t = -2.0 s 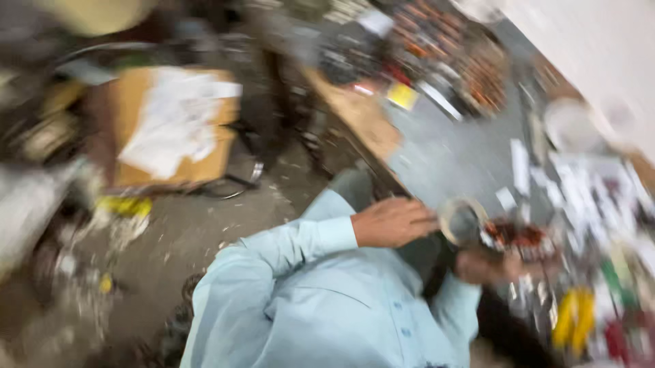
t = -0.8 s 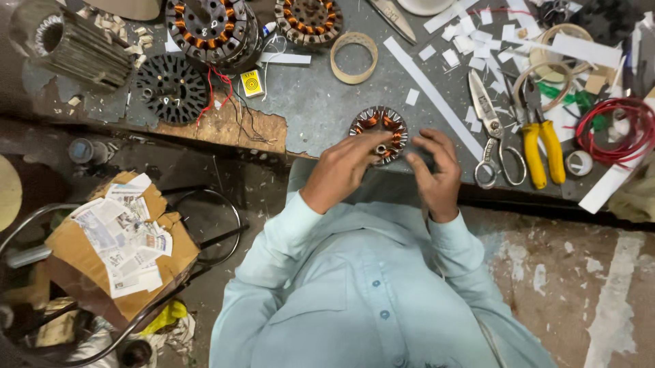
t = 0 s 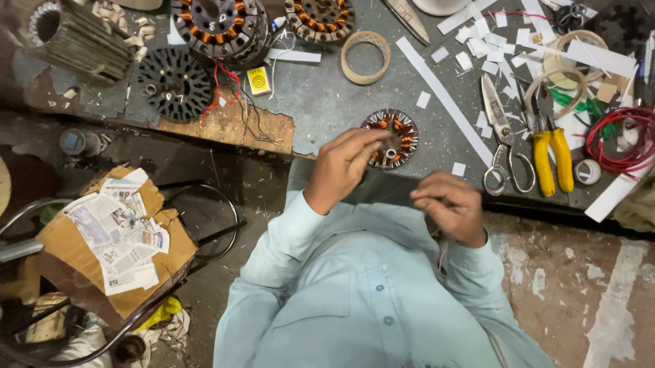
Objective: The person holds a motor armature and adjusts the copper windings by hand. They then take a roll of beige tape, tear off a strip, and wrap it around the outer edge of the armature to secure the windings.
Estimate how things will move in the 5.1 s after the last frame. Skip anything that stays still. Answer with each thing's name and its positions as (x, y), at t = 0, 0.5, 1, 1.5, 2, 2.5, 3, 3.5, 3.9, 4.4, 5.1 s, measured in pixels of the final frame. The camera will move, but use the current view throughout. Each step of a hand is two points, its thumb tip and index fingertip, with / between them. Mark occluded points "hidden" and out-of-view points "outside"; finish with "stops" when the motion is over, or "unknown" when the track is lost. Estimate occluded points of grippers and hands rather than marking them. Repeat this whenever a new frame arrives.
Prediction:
small copper-wound motor armature with white insulation: (390, 138) (402, 136) (402, 136) (402, 136) (402, 136) (402, 136) (397, 136) (395, 156) (389, 164) stops
left hand: (374, 148)/(382, 134) (371, 146)/(375, 124) (398, 220)/(418, 216) (390, 227)/(410, 209) (357, 292)/(378, 288) (356, 211)/(360, 197) (381, 194)/(394, 174) (366, 183)/(377, 164) (374, 212)/(375, 200) (390, 202)/(388, 193) (393, 196)/(391, 188)
right hand: (416, 202)/(416, 195) (397, 226)/(398, 220) (409, 219)/(411, 212) (396, 273)/(389, 266) (415, 283)/(407, 271) (476, 274)/(454, 291) (501, 233)/(490, 227) (408, 195)/(405, 180) (405, 196)/(407, 187) (407, 197)/(408, 193) (406, 196)/(407, 193)

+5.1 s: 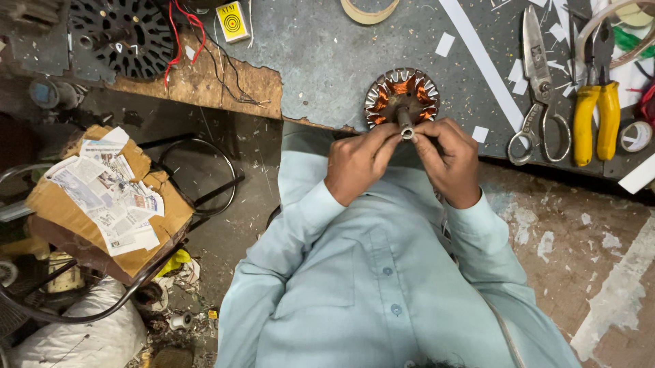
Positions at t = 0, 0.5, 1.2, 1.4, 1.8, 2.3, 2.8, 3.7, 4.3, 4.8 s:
small copper-wound motor armature with white insulation: (402, 102) (404, 101) (399, 96) (399, 95) (402, 96) (401, 95) (398, 93) (410, 87) (404, 82) (404, 93)
left hand: (398, 136)/(395, 127) (387, 149)/(403, 130) (388, 140)/(394, 129) (389, 138)/(389, 124) (391, 135)/(392, 123) (388, 141)/(394, 124) (384, 137)/(390, 127) (366, 77)/(376, 58) (392, 70)/(393, 53) (346, 106)/(380, 66)
right hand: (415, 133)/(416, 129) (419, 131)/(421, 126) (405, 133)/(410, 119) (406, 131)/(410, 122) (408, 134)/(411, 125) (410, 134)/(413, 126) (405, 134)/(409, 120) (413, 81)/(429, 65) (405, 72)/(407, 46) (422, 85)/(426, 61)

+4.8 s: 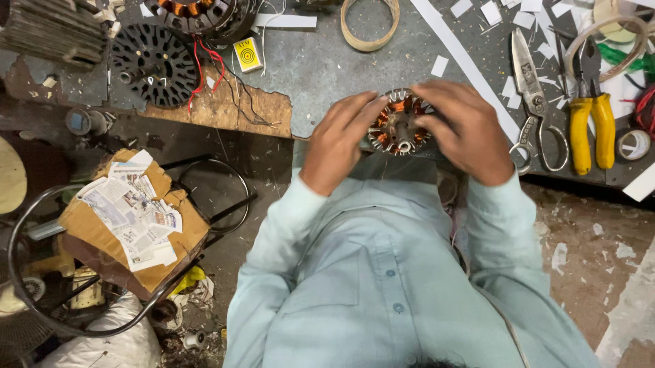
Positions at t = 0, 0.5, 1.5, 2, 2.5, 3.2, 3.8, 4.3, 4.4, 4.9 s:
small copper-wound motor armature with white insulation: (399, 121) (403, 114) (406, 103) (404, 109) (408, 114) (400, 105) (401, 101) (399, 103) (398, 101) (389, 103)
left hand: (354, 136)/(381, 101) (394, 157)/(396, 142) (369, 133)/(380, 104) (376, 111)/(378, 75) (373, 138)/(369, 97) (372, 137)/(385, 121) (372, 138)/(384, 120) (372, 136)/(385, 121) (373, 140)/(386, 123) (371, 138)/(380, 123)
right hand: (420, 117)/(422, 96) (423, 152)/(428, 142) (410, 135)/(415, 133) (410, 142)/(416, 137) (409, 148)/(447, 99) (411, 146)/(417, 144) (400, 134)/(407, 127) (399, 133)/(401, 126) (408, 130)/(409, 122) (410, 131)/(412, 121)

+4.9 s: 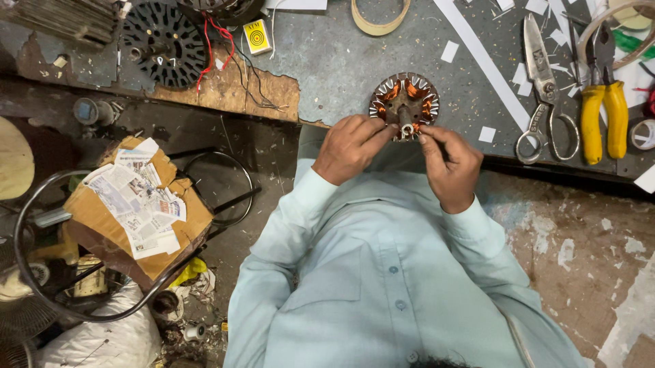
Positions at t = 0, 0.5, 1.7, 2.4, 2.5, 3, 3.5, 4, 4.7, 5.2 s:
small copper-wound motor armature with white insulation: (404, 105) (405, 107) (412, 104) (423, 106) (422, 99) (432, 104) (420, 74) (438, 99) (419, 86) (445, 93)
left hand: (383, 140)/(394, 125) (387, 134)/(384, 105) (416, 118)/(418, 102) (423, 105)/(460, 69) (422, 104)/(444, 84) (438, 98)/(460, 66) (422, 66)/(425, 46) (382, 74)/(392, 63) (368, 61)/(380, 18) (340, 57)/(346, 24)
right hand: (423, 135)/(426, 125) (423, 125)/(425, 115) (439, 114)/(442, 104) (434, 90)/(439, 81) (436, 91)/(439, 81) (429, 91)/(440, 79) (432, 109)/(480, 51) (403, 148)/(502, 56) (399, 127)/(450, 31) (411, 140)/(508, 55)

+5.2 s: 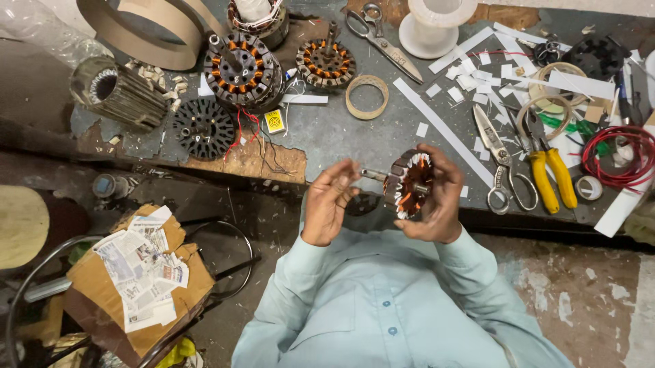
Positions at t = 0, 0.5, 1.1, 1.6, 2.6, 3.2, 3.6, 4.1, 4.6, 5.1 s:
small copper-wound motor armature with white insulation: (409, 184) (354, 211) (389, 186) (388, 169) (389, 172) (391, 173) (381, 169) (353, 176) (362, 177) (392, 174)
white plastic spool: (435, 22) (435, 22) (435, 22) (435, 22) (435, 22) (435, 22) (435, 22) (435, 22) (469, 80) (422, 181)
left hand: (344, 175)/(348, 159) (326, 179)/(327, 178) (332, 185)/(333, 177) (374, 171)/(369, 150) (380, 177)/(391, 164) (379, 177)/(389, 162) (401, 199)/(379, 145) (372, 192)/(337, 151) (372, 206)/(334, 147) (393, 206)/(356, 149)
right hand: (397, 220)/(437, 158) (360, 235)/(365, 204) (392, 203)/(394, 182) (395, 178)/(396, 151) (400, 179)/(403, 169) (413, 187)/(421, 167) (422, 167)/(414, 156) (456, 35)/(479, 27) (496, 101)/(498, 78) (440, 189)/(430, 176)

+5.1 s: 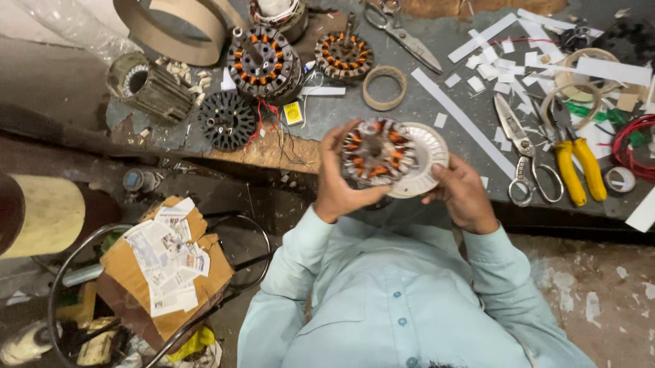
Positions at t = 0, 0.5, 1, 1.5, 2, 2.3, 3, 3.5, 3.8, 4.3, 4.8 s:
small copper-wound motor armature with white insulation: (377, 154) (401, 161) (394, 156) (404, 153) (404, 158) (421, 168) stops
roll of beige masking tape: (384, 88) (384, 88) (384, 88) (384, 88) (384, 88) (384, 88) (378, 128) (336, 162) (324, 189) (337, 193) (328, 185)
left hand: (385, 188)/(344, 130) (409, 197)/(367, 140) (406, 195)/(361, 136) (395, 175)/(361, 117) (384, 145)/(383, 114) (367, 144)/(366, 126) (366, 151)/(367, 140) (325, 183)/(323, 176) (312, 198)/(319, 203) (351, 216)/(356, 215) (315, 200)/(307, 179)
right hand: (440, 168)/(430, 155) (430, 172)/(439, 144) (433, 143)/(407, 143) (459, 155)/(453, 144) (448, 170)/(446, 166) (463, 177)/(460, 169) (462, 201)/(462, 196) (470, 189)/(470, 186) (355, 224)/(358, 193) (342, 216)/(335, 205) (323, 210)/(321, 201)

